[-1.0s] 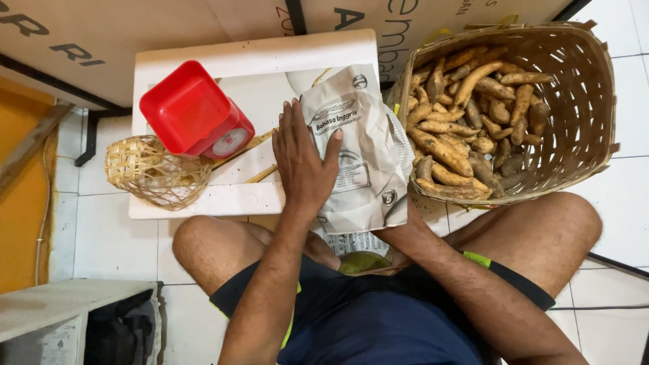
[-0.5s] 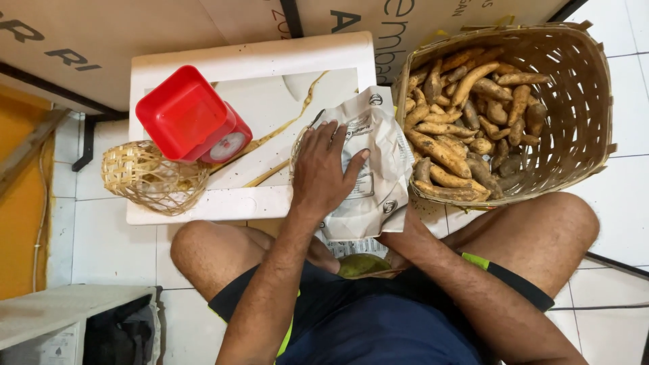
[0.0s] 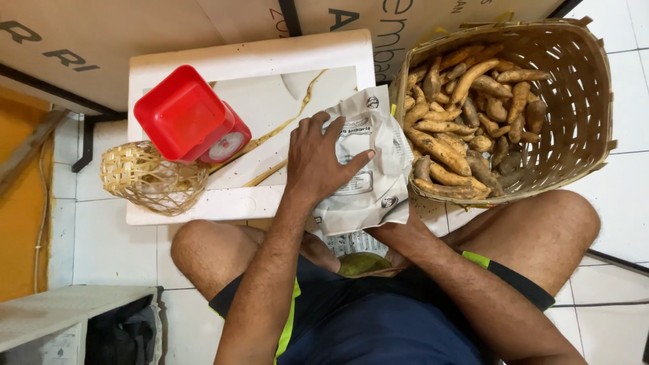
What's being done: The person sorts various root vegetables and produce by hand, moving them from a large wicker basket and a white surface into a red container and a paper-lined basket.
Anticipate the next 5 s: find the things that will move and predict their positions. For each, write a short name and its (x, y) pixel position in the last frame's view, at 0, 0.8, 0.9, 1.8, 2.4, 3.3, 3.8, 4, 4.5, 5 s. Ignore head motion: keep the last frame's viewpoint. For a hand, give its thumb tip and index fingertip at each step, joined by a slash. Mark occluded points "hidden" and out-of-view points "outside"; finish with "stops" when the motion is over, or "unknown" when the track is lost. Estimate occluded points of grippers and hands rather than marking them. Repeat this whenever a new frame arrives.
printed newspaper sheet: (361, 162) (356, 163) (354, 162) (350, 146) (349, 145) (350, 150) (351, 155) (351, 157) (348, 162) (361, 162)
left hand: (369, 155)/(341, 123) (365, 148)/(334, 122) (366, 148)/(333, 120) (353, 180)/(328, 119) (336, 206)/(326, 124) (350, 195)/(332, 125) (349, 193)/(337, 124) (353, 193)/(338, 124) (354, 194)/(336, 115) (356, 196)/(347, 126)
right hand: (362, 208)/(362, 200) (330, 235)/(323, 225) (331, 230)/(324, 219) (348, 206)/(352, 209) (353, 189)/(357, 185) (352, 183)/(362, 189) (359, 181)/(362, 188) (354, 141)/(350, 117) (352, 138)/(351, 126) (427, 165)/(417, 192)

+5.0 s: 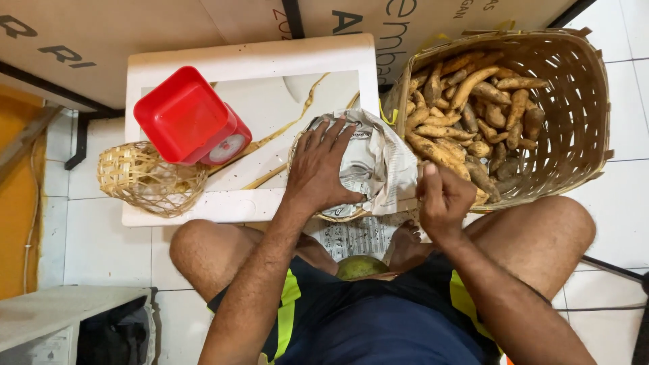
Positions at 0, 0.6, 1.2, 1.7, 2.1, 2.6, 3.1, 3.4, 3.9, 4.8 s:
printed newspaper sheet: (365, 164) (378, 160) (377, 159) (378, 160) (384, 146) (387, 143) (368, 157) (358, 164) (326, 163) (333, 167)
left hand: (359, 198)/(351, 127) (377, 192)/(348, 126) (378, 192)/(348, 124) (376, 193)/(349, 124) (375, 193)/(351, 126) (377, 195)/(353, 128) (374, 196)/(347, 134) (346, 188)/(328, 153) (275, 139)/(285, 117) (318, 167)/(307, 144)
right hand: (431, 167)/(420, 194) (441, 178)/(416, 146) (483, 171)/(443, 157) (467, 144)/(425, 156) (449, 97)/(408, 98) (415, 104)/(386, 113) (356, 141)/(343, 122) (342, 156)/(327, 131) (323, 186)/(309, 157) (327, 183)/(313, 147)

